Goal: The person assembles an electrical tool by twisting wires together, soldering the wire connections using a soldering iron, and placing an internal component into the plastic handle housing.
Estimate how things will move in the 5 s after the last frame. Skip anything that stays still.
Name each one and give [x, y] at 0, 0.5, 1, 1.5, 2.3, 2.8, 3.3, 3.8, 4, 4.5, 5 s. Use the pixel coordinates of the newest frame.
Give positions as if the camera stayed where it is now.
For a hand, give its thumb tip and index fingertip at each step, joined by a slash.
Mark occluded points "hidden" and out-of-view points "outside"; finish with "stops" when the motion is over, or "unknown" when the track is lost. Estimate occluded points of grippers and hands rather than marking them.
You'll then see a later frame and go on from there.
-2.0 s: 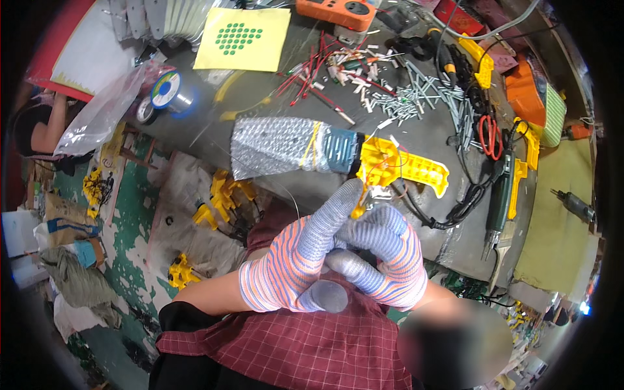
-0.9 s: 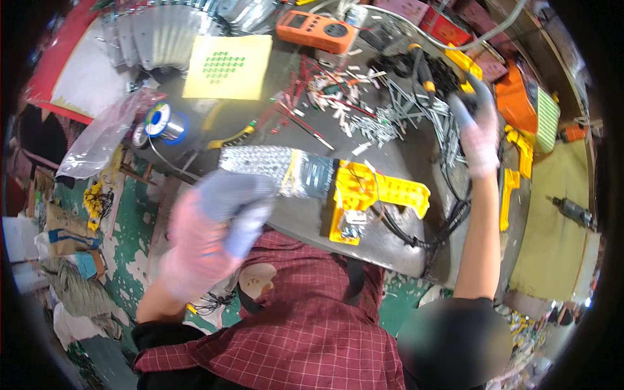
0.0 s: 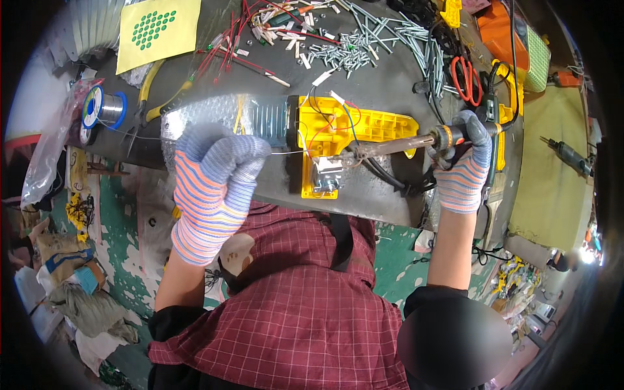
soldering iron: [434, 138] [422, 139] [421, 141] [421, 143] [422, 145] [423, 146] [422, 147] [416, 142] [419, 145] [425, 149] [419, 142]
solder wire strand: [164, 139] [172, 138] [174, 136] [177, 133] [182, 130] [136, 89] [182, 80] stops
left hand: [257, 160]/[259, 148] [263, 155]/[269, 142] [268, 158]/[275, 146] [271, 159]/[281, 149] [283, 163]/[291, 152] [213, 78]/[210, 58] [315, 85]/[321, 68] [301, 138]/[306, 127] [291, 143]/[309, 132] [296, 148]/[314, 141] [296, 147]/[315, 139]
right hand: [472, 123]/[466, 118] [460, 122]/[454, 117] [462, 125]/[455, 119] [462, 125]/[457, 122] [461, 128]/[457, 125] [461, 126]/[456, 126] [460, 133]/[455, 131] [456, 129]/[452, 131] [460, 128]/[453, 131] [466, 132]/[462, 133] [459, 127]/[454, 128]

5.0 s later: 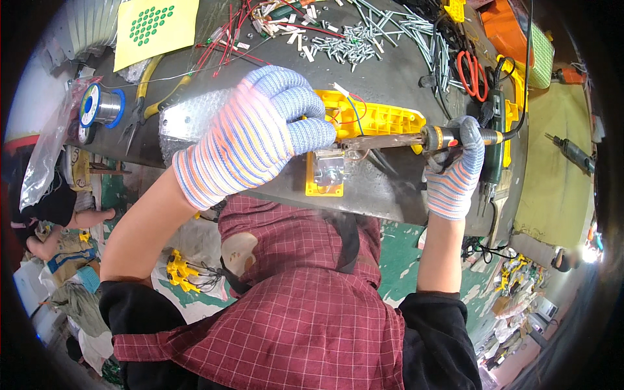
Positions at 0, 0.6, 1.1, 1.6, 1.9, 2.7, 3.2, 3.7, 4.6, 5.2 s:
soldering iron: [427, 137] [429, 139] [441, 139] [436, 143] [436, 142] [436, 144] [435, 143] [432, 140] [434, 146] [429, 143]
left hand: [299, 143]/[319, 134] [302, 148]/[320, 135] [304, 151]/[323, 140] [301, 157]/[323, 144] [300, 156]/[324, 143] [303, 156]/[324, 144] [297, 156]/[315, 143] [242, 79]/[252, 61] [307, 144]/[316, 137] [312, 149]/[320, 142]

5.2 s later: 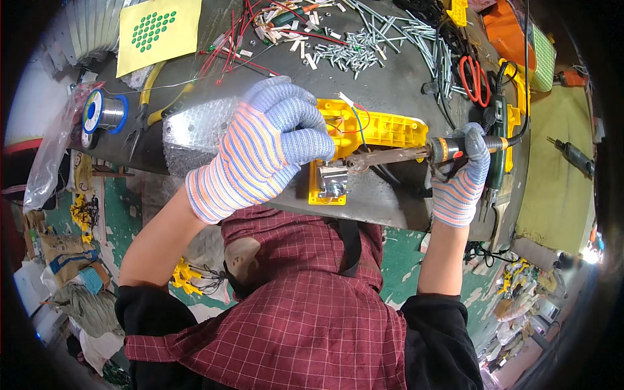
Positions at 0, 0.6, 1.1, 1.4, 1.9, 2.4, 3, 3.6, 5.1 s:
soldering iron: [431, 150] [431, 150] [428, 147] [430, 147] [447, 152] [444, 153] [448, 155] [446, 155] [441, 154]
left hand: [315, 158]/[323, 151] [309, 150]/[318, 136] [318, 151]/[324, 134] [314, 152]/[321, 136] [317, 148]/[322, 135] [318, 152]/[322, 138] [314, 153]/[324, 140] [322, 154]/[327, 140] [322, 132]/[339, 107]
right hand: [473, 135]/[466, 130] [475, 135]/[468, 134] [469, 134]/[465, 134] [472, 130]/[468, 131] [488, 135]/[481, 135] [485, 133]/[479, 136] stops

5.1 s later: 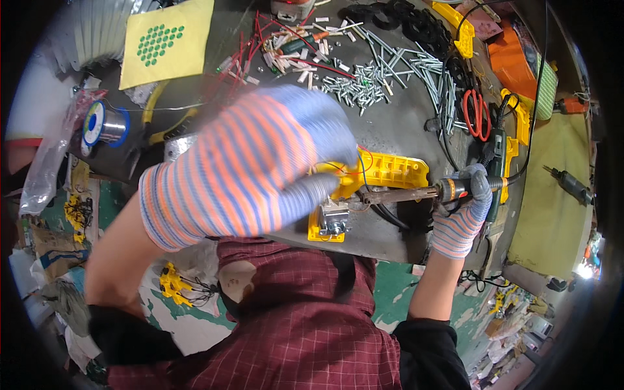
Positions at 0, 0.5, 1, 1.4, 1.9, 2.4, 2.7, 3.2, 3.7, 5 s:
solder wire strand: [180, 107] [168, 110] [183, 181] [152, 161] [152, 194] [185, 182] [191, 174] [196, 174] [196, 170] [159, 116]
left hand: [325, 176]/[343, 152] [259, 80]/[258, 69] [289, 204]/[283, 196] [214, 130]/[206, 122] [228, 185]/[232, 173] [290, 210]/[291, 201] [289, 191]/[290, 184] [297, 197]/[305, 186] [308, 199]/[318, 186] [341, 143]/[353, 128]
right hand: [480, 174]/[474, 174] [476, 170]/[469, 165] [469, 169]/[465, 168] [469, 170]/[464, 166] [471, 169]/[467, 165] [472, 169]/[467, 165] [471, 170]/[465, 167] [471, 170]/[466, 165] [477, 169]/[470, 166] [473, 170]/[469, 169]

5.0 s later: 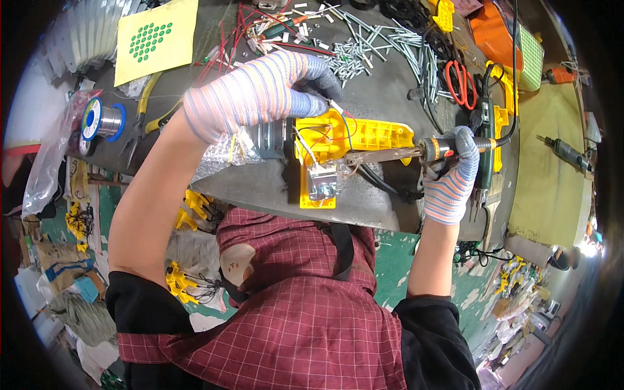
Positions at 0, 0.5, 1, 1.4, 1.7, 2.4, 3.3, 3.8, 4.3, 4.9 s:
soldering iron: [425, 150] [423, 149] [427, 151] [431, 154] [433, 153] [432, 150] [512, 97] outside [397, 10] [397, 10]
left hand: [326, 112]/[337, 99] [350, 109]/[359, 100] [336, 148]/[341, 150] [326, 154]/[348, 136] [324, 152]/[345, 135] [320, 154]/[339, 137] [333, 163]/[350, 147] [330, 165]/[356, 141] [331, 166]/[349, 146] [331, 166]/[347, 147]
right hand: [460, 134]/[456, 135] [464, 133]/[456, 133] [467, 136]/[459, 134] [470, 140]/[465, 137] [475, 138]/[468, 135] [470, 135]/[464, 133] [552, 105]/[538, 103] outside [429, 6]/outside [330, 217]/[329, 199]

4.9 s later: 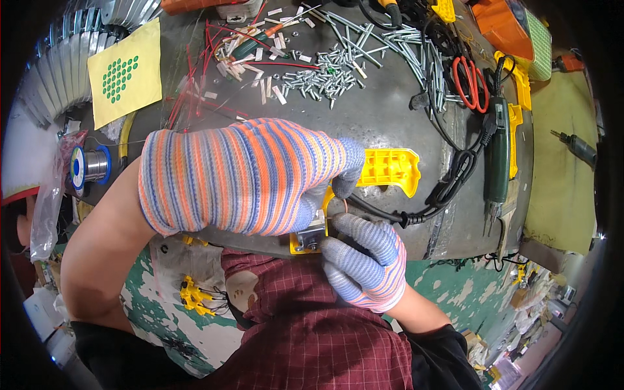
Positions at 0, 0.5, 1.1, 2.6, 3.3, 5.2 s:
left hand: [321, 210]/[339, 187] [318, 199]/[341, 181] [314, 197]/[332, 184] [320, 205]/[333, 188] [260, 192]/[263, 172] [289, 213]/[297, 203]
right hand: [327, 257]/[322, 244] [320, 257]/[317, 243] [323, 254]/[318, 236] [323, 254]/[314, 233] [323, 258]/[318, 239] [319, 258]/[312, 241]

